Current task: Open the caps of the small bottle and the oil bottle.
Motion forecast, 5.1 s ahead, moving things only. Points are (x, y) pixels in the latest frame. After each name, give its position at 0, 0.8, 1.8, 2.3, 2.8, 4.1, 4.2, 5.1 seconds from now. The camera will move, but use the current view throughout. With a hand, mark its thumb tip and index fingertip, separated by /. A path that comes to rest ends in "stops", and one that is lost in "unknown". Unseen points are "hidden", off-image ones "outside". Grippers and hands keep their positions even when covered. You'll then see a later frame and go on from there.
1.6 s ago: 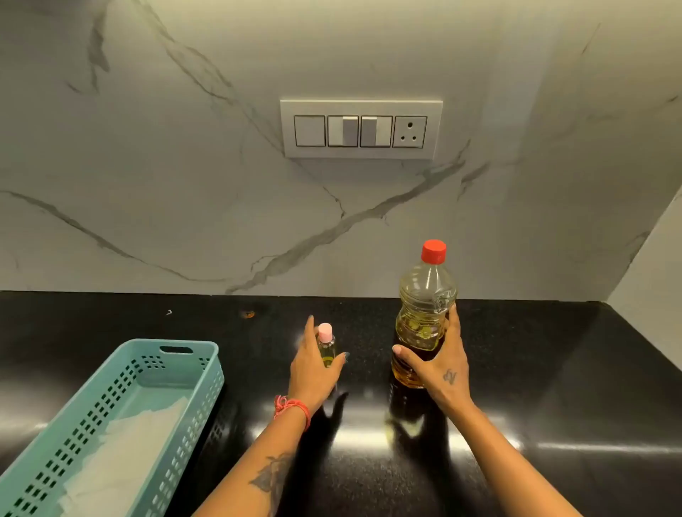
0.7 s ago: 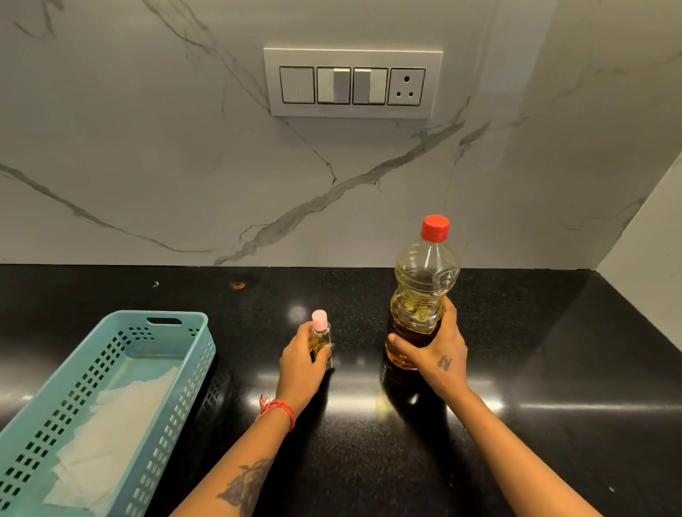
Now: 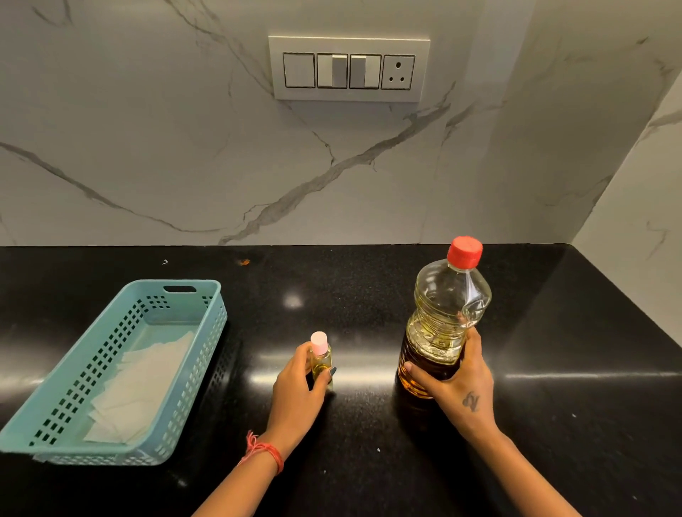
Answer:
large plastic oil bottle: (441, 325) (445, 341) stops
small clear bottle: (320, 364) (319, 376) (316, 378) (318, 381) (319, 382) (318, 381) (319, 380) (319, 372)
small pink cap: (319, 341) (319, 352) (317, 351) (318, 356) (318, 352) (318, 349) (317, 346) (359, 382)
red bottle cap: (465, 250) (473, 261) stops
left hand: (330, 370)/(321, 347) (335, 384)/(304, 337) (330, 382)/(331, 357) (330, 381)/(326, 356) (330, 382)/(324, 356) (329, 380)/(322, 356) stops
right hand: (406, 368)/(452, 319) (508, 337)/(561, 273) (306, 357)/(310, 344) (316, 358)/(301, 347) (309, 357)/(300, 330) (305, 358)/(313, 342) (309, 352)/(309, 343) (359, 382)/(352, 369)

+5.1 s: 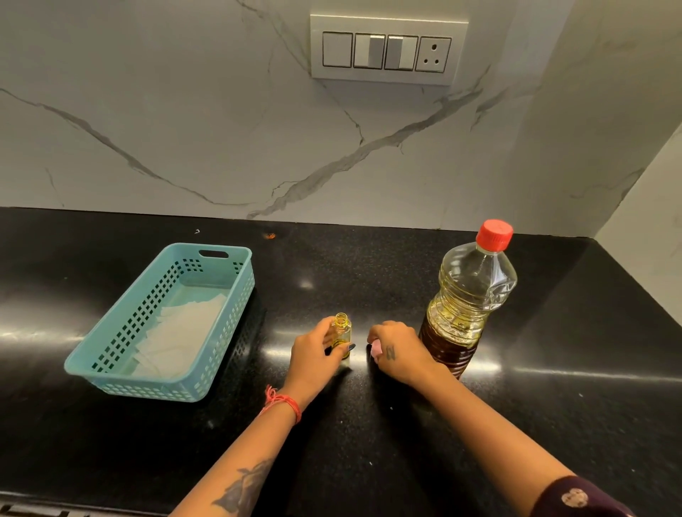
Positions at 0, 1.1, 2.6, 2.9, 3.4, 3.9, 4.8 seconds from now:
red bottle cap: (494, 233) (493, 231) (497, 227) (495, 227) (496, 226) (545, 211) (503, 367)
left hand: (352, 344)/(342, 317) (466, 282)/(437, 229) (505, 285)/(486, 241) (509, 286)/(495, 241) (504, 285)/(495, 245) (503, 285)/(484, 235) (488, 305)/(456, 245)
right hand: (376, 348)/(369, 337) (477, 220)/(491, 180) (475, 237)/(489, 217) (477, 239)/(480, 200) (471, 237)/(481, 210) (530, 223)/(516, 198) (493, 381)/(490, 357)

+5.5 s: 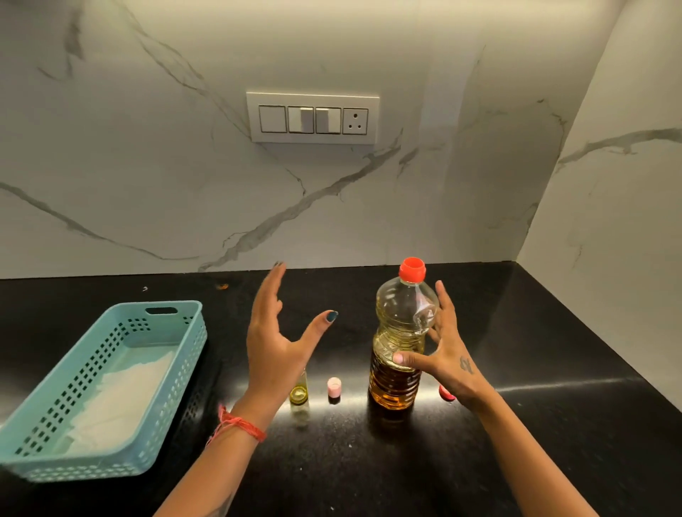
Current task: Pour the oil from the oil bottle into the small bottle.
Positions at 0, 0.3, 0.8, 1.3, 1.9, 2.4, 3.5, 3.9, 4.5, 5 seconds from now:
large plastic oil bottle: (401, 339) (400, 339) (393, 336) (357, 303) (381, 314) (385, 309) (389, 294) stops
small clear bottle: (298, 388) (298, 388) (296, 379) (287, 362) (287, 347) (289, 344) (290, 338) stops
left hand: (333, 315)/(288, 263) (314, 377)/(267, 325) (304, 392)/(295, 366) (296, 378)/(290, 350) (299, 366)/(292, 336) (299, 362)/(294, 332) (300, 355)/(294, 324) stops
right hand: (392, 362)/(430, 283) (372, 352)/(413, 292) (368, 339)/(389, 303) (347, 335)/(354, 281) (358, 344)/(359, 291) (362, 335)/(360, 286) (362, 317)/(359, 273) stops

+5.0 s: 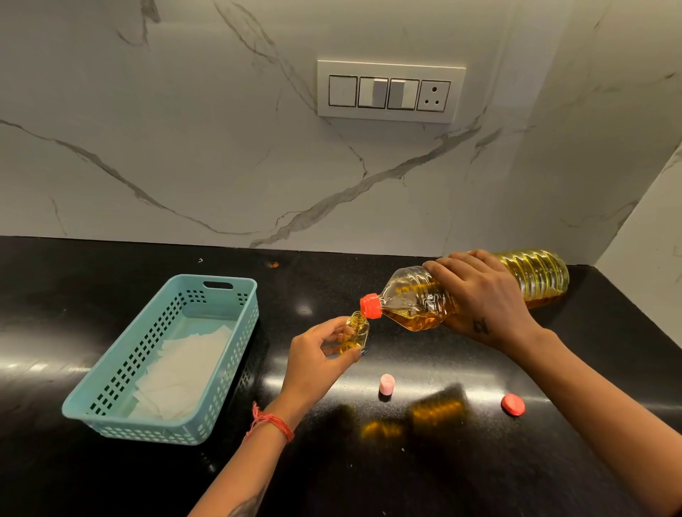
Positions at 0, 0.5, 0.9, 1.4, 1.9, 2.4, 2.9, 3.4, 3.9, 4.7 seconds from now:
large plastic oil bottle: (466, 290) (466, 286) (467, 286) (468, 285) (470, 285) (468, 284) (467, 286) (468, 288) (464, 295) (479, 304)
small clear bottle: (356, 333) (356, 331) (355, 331) (357, 331) (357, 330) (356, 330) (357, 330) (358, 330) (358, 332) (356, 349)
left hand: (360, 350)/(357, 318) (361, 349)/(358, 317) (361, 349)/(358, 317) (363, 348)/(359, 318) (363, 348)/(362, 318) (364, 346)/(363, 320) (365, 344)/(363, 318) (366, 345)/(363, 316) (367, 346)/(362, 316) (365, 366)/(361, 335)
right hand: (432, 312)/(431, 263) (431, 309)/(431, 261) (432, 308)/(432, 260) (431, 308)/(433, 259) (433, 308)/(434, 259) (435, 306)/(434, 258) (434, 309)/(433, 260) (434, 310)/(434, 261) (432, 321)/(433, 267) (449, 312)/(476, 270)

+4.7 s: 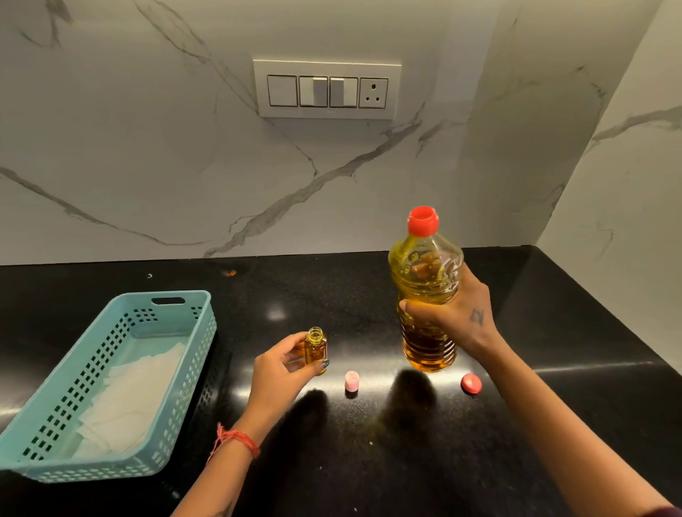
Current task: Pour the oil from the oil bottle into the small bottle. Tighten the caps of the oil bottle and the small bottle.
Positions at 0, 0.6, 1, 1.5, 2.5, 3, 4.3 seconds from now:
large plastic oil bottle: (427, 293) (436, 321) stops
small clear bottle: (315, 351) (315, 369) stops
red bottle cap: (471, 384) (471, 384) (471, 384) (471, 384) (476, 379) (517, 252) (465, 248)
left hand: (327, 366)/(319, 336) (323, 387)/(319, 358) (323, 388)/(316, 353) (333, 356)/(311, 312) (459, 342)/(440, 299) (461, 341)/(442, 298) (457, 339)/(436, 295)
right hand: (400, 304)/(423, 261) (411, 326)/(437, 289) (417, 332)/(436, 290) (467, 358)/(474, 288) (462, 378)/(457, 365) (503, 260)/(490, 241) (452, 253)/(442, 238)

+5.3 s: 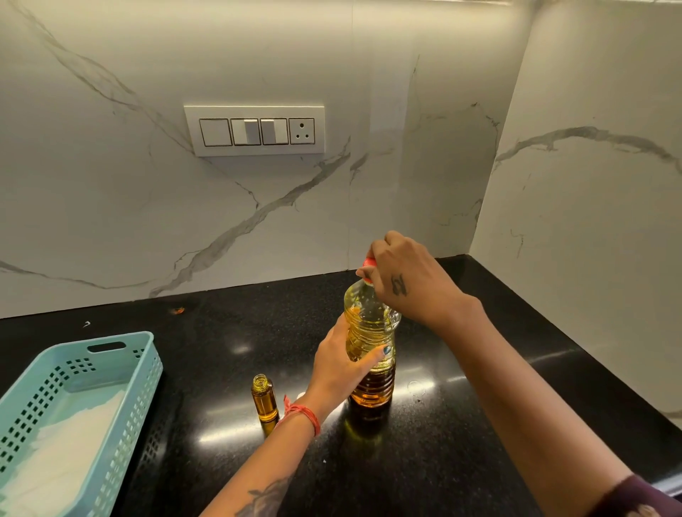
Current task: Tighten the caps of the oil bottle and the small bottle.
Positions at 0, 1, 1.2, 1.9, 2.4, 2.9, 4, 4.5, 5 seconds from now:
large plastic oil bottle: (372, 337) (373, 335) (370, 329) (354, 295) stops
small pink cap: (302, 398) (302, 398) (302, 398) (302, 398) (301, 399) (300, 400) (255, 373) stops
red bottle cap: (371, 262) (379, 267) (375, 263) (356, 236) stops
left hand: (388, 348)/(372, 315) (355, 420)/(343, 380) (357, 417)/(342, 378) (356, 402)/(340, 368) (346, 396)/(335, 362) (267, 389)/(234, 361) (277, 401)/(268, 381) stops
right hand: (357, 266)/(368, 253) (351, 385)/(387, 339) (350, 380)/(383, 335) (339, 341)/(367, 305) (347, 349)/(385, 317) (293, 404)/(297, 368) (261, 373)/(242, 367) (248, 384)/(261, 370) (247, 381)/(266, 372)

